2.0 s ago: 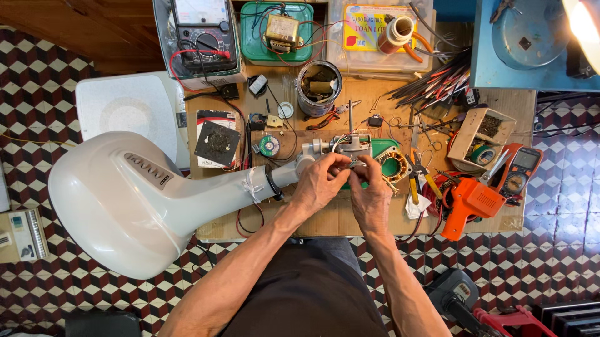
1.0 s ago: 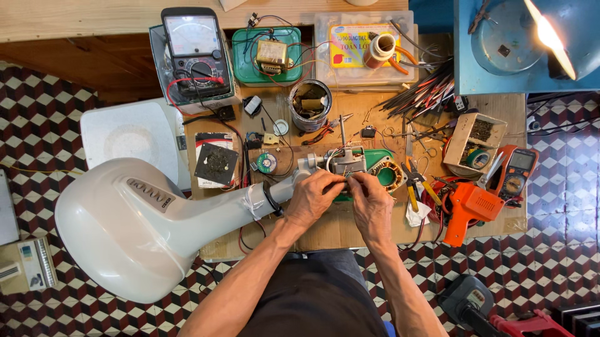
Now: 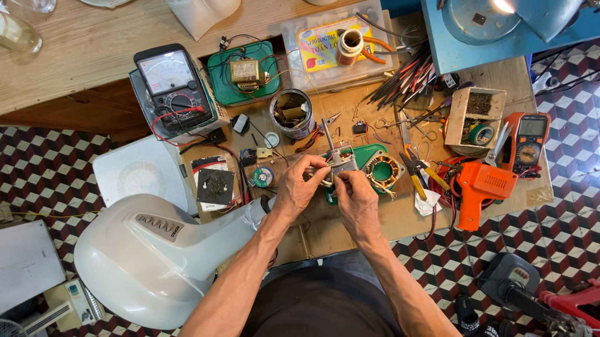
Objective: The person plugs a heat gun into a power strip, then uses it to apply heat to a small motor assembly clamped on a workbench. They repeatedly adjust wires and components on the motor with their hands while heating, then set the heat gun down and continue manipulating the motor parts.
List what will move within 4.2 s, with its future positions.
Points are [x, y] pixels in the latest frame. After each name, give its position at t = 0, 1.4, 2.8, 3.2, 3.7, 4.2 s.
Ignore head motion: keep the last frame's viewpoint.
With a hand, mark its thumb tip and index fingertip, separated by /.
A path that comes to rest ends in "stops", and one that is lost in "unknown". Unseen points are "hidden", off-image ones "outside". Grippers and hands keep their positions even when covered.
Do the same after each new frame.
thin motor lead wires with white sleeve: [330, 178] [340, 180] [342, 180] [346, 180] [343, 178] [343, 183]
left hand: [328, 169]/[324, 165] [336, 181]/[330, 176] stops
right hand: [338, 179]/[341, 176] [346, 181]/[347, 185] [347, 183]/[347, 182] [352, 187]/[356, 176] [346, 187]/[347, 177] [350, 182]/[349, 185]

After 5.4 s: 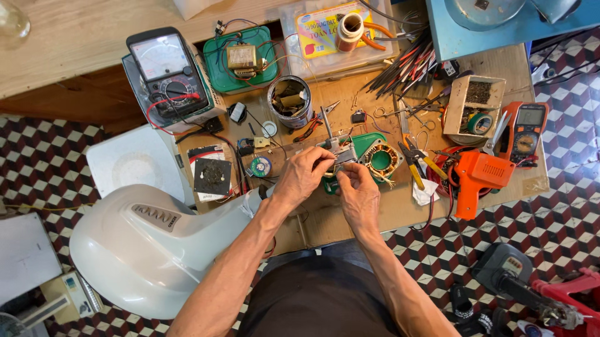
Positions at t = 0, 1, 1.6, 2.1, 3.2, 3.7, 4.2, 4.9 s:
left hand: [331, 161]/[330, 156] [324, 157]/[322, 154] [326, 160]/[325, 155] [320, 164]/[319, 161] [330, 162]/[324, 157] [321, 163]/[323, 160] [320, 168]/[324, 165] [321, 172]/[324, 169]
right hand: [340, 173]/[343, 167] [330, 178]/[334, 170] [331, 166]/[336, 163] [326, 167]/[328, 162] [329, 175]/[330, 168] [330, 171]/[332, 165] [331, 177]/[330, 166] [328, 176]/[328, 168]

